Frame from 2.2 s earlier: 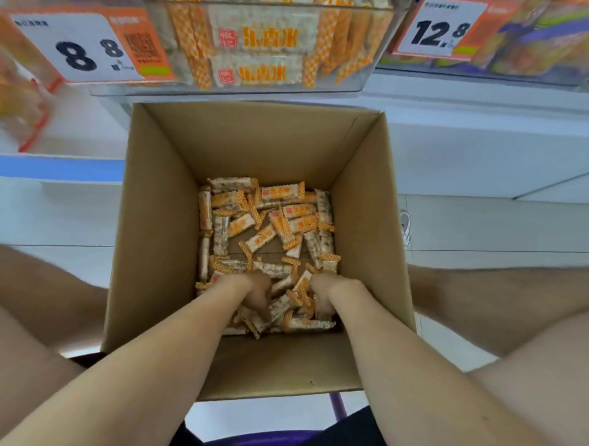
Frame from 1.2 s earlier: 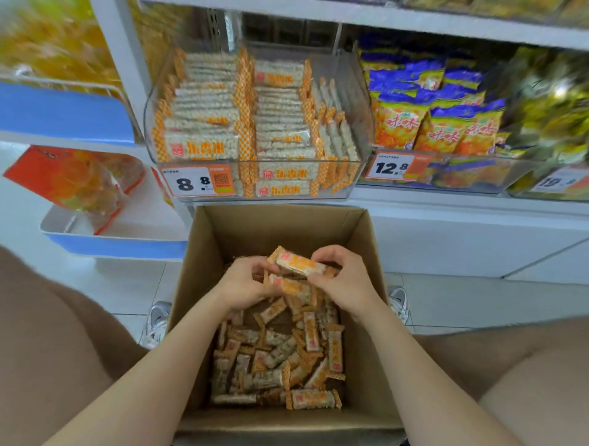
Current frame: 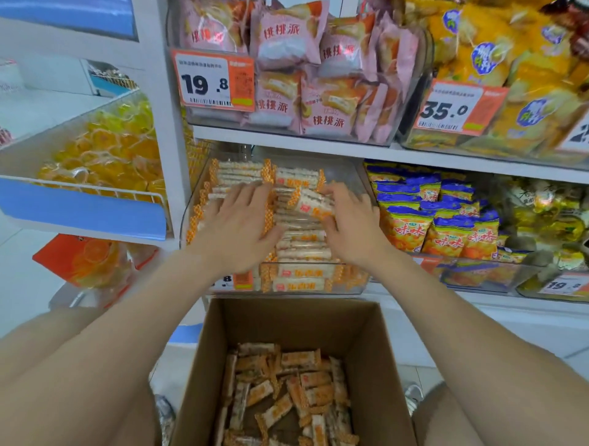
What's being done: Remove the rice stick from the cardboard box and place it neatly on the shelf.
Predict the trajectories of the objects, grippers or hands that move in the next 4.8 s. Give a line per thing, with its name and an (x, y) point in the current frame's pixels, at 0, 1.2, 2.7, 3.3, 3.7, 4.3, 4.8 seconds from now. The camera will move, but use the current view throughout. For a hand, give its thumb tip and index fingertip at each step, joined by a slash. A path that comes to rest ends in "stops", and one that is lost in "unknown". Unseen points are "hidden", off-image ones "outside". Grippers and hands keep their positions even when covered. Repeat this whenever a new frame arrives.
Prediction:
orange-and-white wrapped rice stick: (310, 205) (294, 191) hidden hidden hidden hidden hidden
orange-and-white wrapped rice stick: (314, 197) (295, 185) hidden hidden hidden hidden hidden
orange-and-white wrapped rice stick: (300, 360) (300, 360) (294, 359) (310, 360) (314, 371) (314, 354) (307, 351)
orange-and-white wrapped rice stick: hidden hidden hidden hidden hidden (282, 377) (287, 346)
left hand: (283, 221)/(270, 185) (280, 210)/(268, 189) (261, 390)/(262, 360) (274, 394)/(264, 389) (297, 419)/(278, 412) (272, 381)/(275, 373) (294, 366)/(293, 341)
right hand: (330, 221)/(325, 190) (313, 192)/(312, 166) (299, 376)/(300, 354) (313, 371)/(315, 360) (327, 380)/(324, 365) (329, 346)/(324, 344) (310, 350)/(303, 341)

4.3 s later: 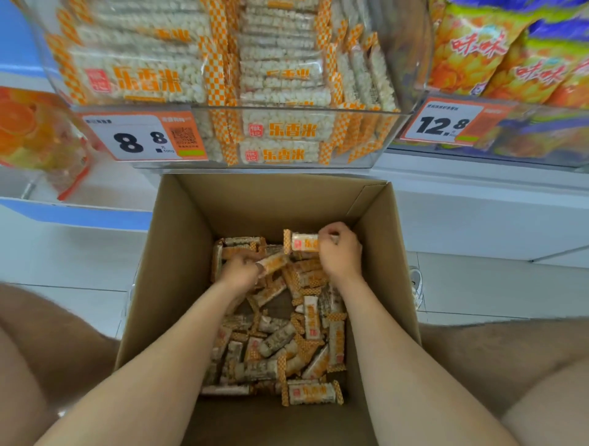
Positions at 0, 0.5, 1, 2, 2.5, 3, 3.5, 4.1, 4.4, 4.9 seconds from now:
orange-and-white wrapped rice stick: (306, 243) (293, 239) (237, 116) outside (270, 6) (268, 4) (281, 5) stops
orange-and-white wrapped rice stick: (271, 264) (265, 236) (263, 86) outside outside outside outside hidden hidden hidden
orange-and-white wrapped rice stick: hidden hidden hidden hidden hidden hidden hidden (252, 278) (247, 283) (274, 289)
left hand: (260, 268)/(265, 260) (276, 258)/(276, 230) (229, 88)/(244, 23) (255, 51)/outside (257, 51)/outside (251, 37)/outside (267, 256)/(257, 251) (239, 295)/(239, 274) (238, 302)/(239, 296) (279, 308)/(276, 272)
right hand: (325, 234)/(319, 232) (298, 240)/(288, 230) (264, 139)/(277, 79) (305, 0)/outside outside (305, 19)/outside (303, 239)/(303, 255) (314, 326)/(307, 317) (301, 299)/(299, 288) (298, 271)/(302, 264)

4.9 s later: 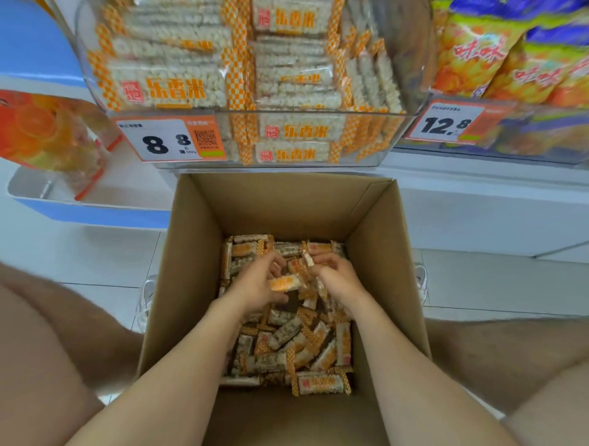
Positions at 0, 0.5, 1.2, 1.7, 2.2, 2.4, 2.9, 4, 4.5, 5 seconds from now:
orange-and-white wrapped rice stick: (284, 283) (287, 244) (310, 94) outside (282, 25) (280, 23) outside hidden hidden hidden
orange-and-white wrapped rice stick: (312, 269) (320, 240) (292, 115) (306, 24) (283, 41) (281, 38) (293, 35) stops
orange-and-white wrapped rice stick: hidden hidden hidden hidden hidden hidden hidden hidden (263, 274) (273, 225)
orange-and-white wrapped rice stick: hidden hidden hidden hidden hidden hidden hidden (283, 318) (293, 258) (282, 238)
left hand: (289, 302)/(286, 268) (288, 266)/(304, 236) (278, 125)/(301, 47) (254, 39)/outside (260, 60)/(233, 1) (260, 60)/(233, 2) (289, 241)/(288, 231) (247, 334)/(247, 324) (253, 256)/(256, 254) (293, 233)/(288, 220)
right hand: (308, 267)/(311, 260) (318, 223)/(330, 223) (322, 123)/(302, 79) (334, 21)/outside (317, 58)/outside (311, 40)/outside (318, 235)/(326, 249) (293, 325)/(294, 314) (293, 281)/(299, 260) (276, 267)/(292, 245)

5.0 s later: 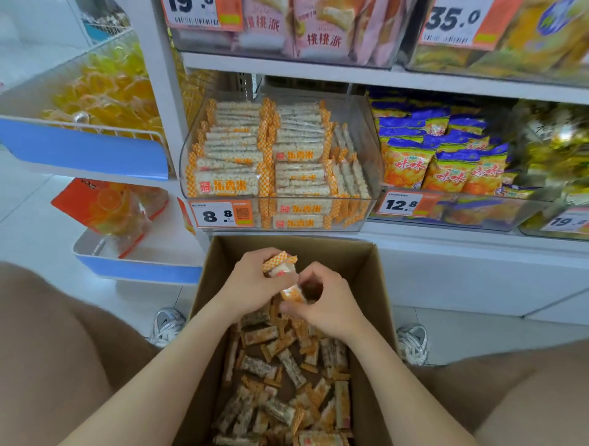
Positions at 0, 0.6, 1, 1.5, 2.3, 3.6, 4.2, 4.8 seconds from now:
orange-and-white wrapped rice stick: (283, 273) (309, 139) (294, 159) (291, 161) (304, 159) stops
orange-and-white wrapped rice stick: (289, 283) (304, 154) (295, 168) (292, 170) (305, 172) stops
orange-and-white wrapped rice stick: hidden hidden hidden hidden hidden (292, 323) (284, 286) (294, 230)
orange-and-white wrapped rice stick: hidden hidden hidden hidden hidden (311, 316) (315, 273) (287, 241)
left hand: (297, 276)/(294, 267) (259, 180)/(254, 148) (279, 207)/(271, 148) (273, 203)/(272, 149) (265, 346)/(266, 341) (290, 323)/(291, 298) (290, 269)/(293, 261) (307, 218)/(306, 210)
right hand: (285, 302)/(296, 286) (325, 169)/(325, 131) (316, 161)/(297, 139) (309, 160)/(297, 143) (311, 346)/(306, 351) (315, 315)/(306, 316) (322, 272)/(307, 261) (304, 226)/(293, 213)

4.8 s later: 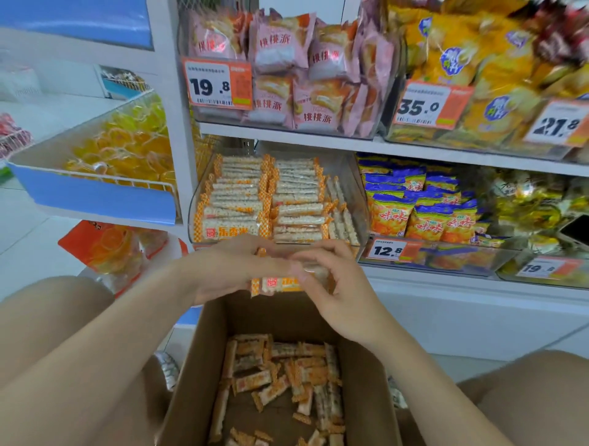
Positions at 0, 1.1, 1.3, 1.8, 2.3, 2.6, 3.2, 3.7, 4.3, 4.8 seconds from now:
orange-and-white wrapped rice stick: (290, 274) (298, 212) (294, 220) (299, 217) (300, 215) (300, 215) (300, 215) (300, 215) (300, 215) hidden
orange-and-white wrapped rice stick: (283, 284) (298, 221) (294, 229) (299, 226) (301, 225) (301, 225) (301, 225) (301, 225) (301, 225) hidden
orange-and-white wrapped rice stick: hidden hidden hidden hidden hidden hidden hidden (262, 393) (283, 335) (326, 217)
orange-and-white wrapped rice stick: hidden hidden hidden hidden hidden hidden (275, 413) (287, 377) (289, 336) (320, 227)
left hand: (302, 266)/(301, 257) (278, 212)/(286, 200) (287, 209)/(283, 209) (287, 211)/(282, 199) (275, 361)/(260, 362) (244, 414)/(236, 414) (253, 427)/(250, 406) (263, 371)/(264, 365) (298, 318)/(286, 299) (266, 242)/(270, 211)
right hand: (299, 272)/(289, 260) (315, 214)/(298, 199) (313, 223)/(290, 201) (316, 214)/(309, 196) (303, 398)/(308, 405) (294, 438)/(287, 445) (295, 440)/(278, 424) (297, 382)/(292, 370) (289, 335)/(291, 333) (336, 239)/(332, 209)

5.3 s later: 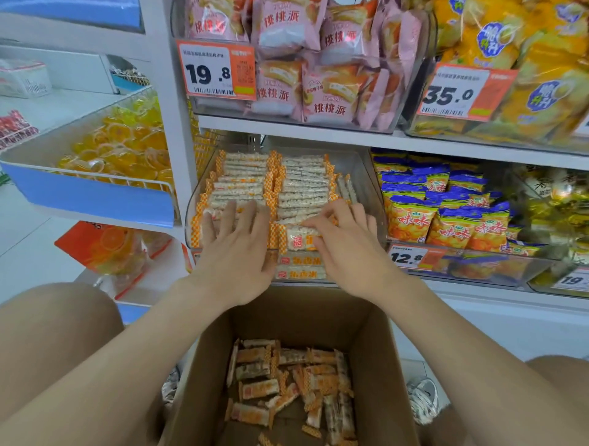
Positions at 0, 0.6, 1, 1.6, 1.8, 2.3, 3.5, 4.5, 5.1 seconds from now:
orange-and-white wrapped rice stick: (308, 229) (336, 205) (328, 216) (364, 197) (370, 205) (346, 184) (339, 175) hidden hidden
left hand: (274, 248)/(268, 200) (285, 232)/(292, 215) (278, 238)/(282, 225) (309, 235)/(314, 206) (300, 232)/(314, 203) (321, 232)/(311, 206) (318, 238)/(311, 206) (269, 413)/(265, 411) (249, 420)/(258, 407)
right hand: (318, 239)/(307, 220) (347, 213)/(349, 199) (336, 224)/(338, 208) (365, 199)/(378, 192) (373, 210)/(383, 198) (347, 208)/(343, 195) (351, 197)/(340, 182) (322, 419)/(320, 414) outside

